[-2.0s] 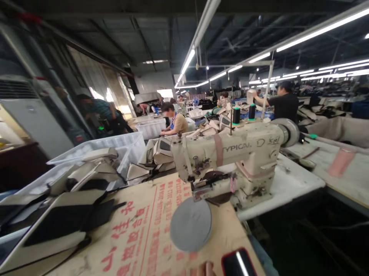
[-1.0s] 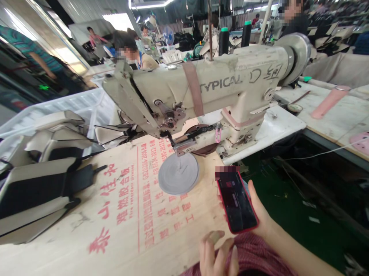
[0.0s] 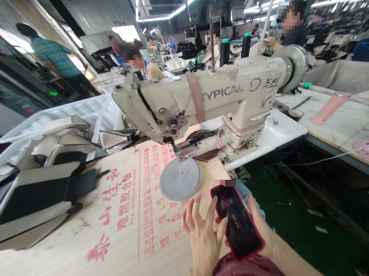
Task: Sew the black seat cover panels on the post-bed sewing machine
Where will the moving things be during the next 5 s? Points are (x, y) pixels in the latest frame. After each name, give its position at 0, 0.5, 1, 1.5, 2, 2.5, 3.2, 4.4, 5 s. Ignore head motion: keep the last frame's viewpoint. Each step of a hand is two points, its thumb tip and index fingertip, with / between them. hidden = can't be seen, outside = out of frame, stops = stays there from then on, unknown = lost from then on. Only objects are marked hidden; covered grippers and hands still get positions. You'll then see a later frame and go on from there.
smartphone in a red case: (237, 221) (237, 222) (236, 224) (238, 215) (239, 213) (241, 210) (239, 209) (240, 209) (239, 212)
left hand: (218, 216)/(215, 201) (216, 219)/(212, 205) (231, 219)/(229, 202) outside/(244, 251) outside/(242, 251) (249, 271)/(248, 250) (248, 264)/(247, 247) (246, 267)/(244, 248) (240, 253)/(235, 236)
right hand: (246, 199)/(224, 212) (245, 199)/(224, 213) (243, 203)/(222, 210) (248, 195)/(221, 212) (242, 195)/(224, 205) (248, 193)/(227, 204) (249, 192)/(226, 202) (250, 193)/(226, 200) (249, 193)/(225, 203)

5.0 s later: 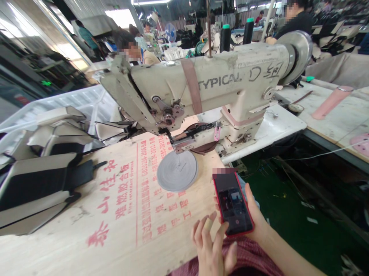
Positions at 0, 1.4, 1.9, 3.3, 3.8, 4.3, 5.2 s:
left hand: (231, 241)/(227, 225) (223, 231)/(220, 217) (214, 197)/(211, 182) (231, 243)/(235, 227) (227, 230)/(226, 213) (225, 230)/(224, 213) (222, 230)/(217, 218)
right hand: (243, 185)/(220, 195) (243, 187)/(220, 198) (242, 190)/(219, 204) (244, 186)/(219, 196) (242, 187)/(219, 200) stops

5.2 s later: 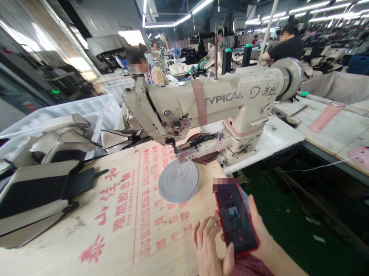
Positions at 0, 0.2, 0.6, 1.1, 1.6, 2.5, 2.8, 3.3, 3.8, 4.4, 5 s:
left hand: (227, 244)/(222, 231) (226, 243)/(222, 227) (225, 252)/(220, 235) (227, 251)/(225, 233) (234, 245)/(229, 223) (232, 254)/(224, 236) (232, 255)/(225, 235) (235, 255)/(226, 235) (238, 253)/(232, 229) (239, 259)/(231, 233) outside/(256, 251)
right hand: (246, 198)/(221, 209) (246, 198)/(221, 207) (244, 198)/(218, 210) (247, 195)/(220, 204) (247, 195)/(223, 203) (247, 194)/(222, 199) (249, 195)/(221, 202) (253, 194)/(222, 204) stops

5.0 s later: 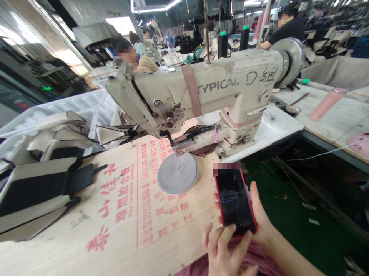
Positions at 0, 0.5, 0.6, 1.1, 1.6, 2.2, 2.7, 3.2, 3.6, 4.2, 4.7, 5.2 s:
left hand: (254, 271)/(250, 237) (253, 269)/(250, 235) (255, 270)/(251, 236) (254, 269)/(250, 235) (254, 268)/(249, 234) (253, 269)/(248, 236) (251, 269)/(247, 234) (244, 271)/(242, 236) (237, 267)/(236, 236) (245, 250)/(240, 222) (243, 259)/(241, 232) (246, 267)/(243, 238)

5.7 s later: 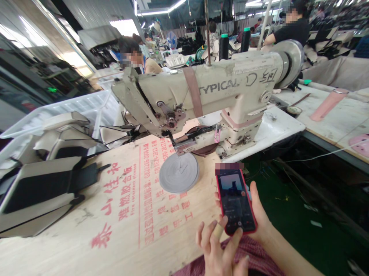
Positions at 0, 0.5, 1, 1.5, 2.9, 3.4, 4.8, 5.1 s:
left hand: (243, 260)/(241, 234) (244, 254)/(241, 228) (240, 261)/(239, 233) (236, 243)/(232, 220) (240, 262)/(239, 236) (233, 231)/(217, 206) (230, 236)/(221, 215) (238, 253)/(237, 235)

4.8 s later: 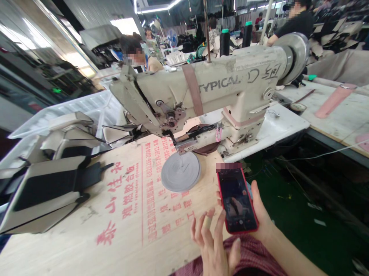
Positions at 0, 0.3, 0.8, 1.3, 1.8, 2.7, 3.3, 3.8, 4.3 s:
left hand: (232, 236)/(223, 214) (239, 252)/(239, 235) (237, 256)/(236, 237) (228, 231)/(215, 209) (232, 228)/(223, 208) (234, 246)/(231, 230) (231, 229)/(221, 207) (231, 242)/(227, 226) (228, 241)/(222, 226)

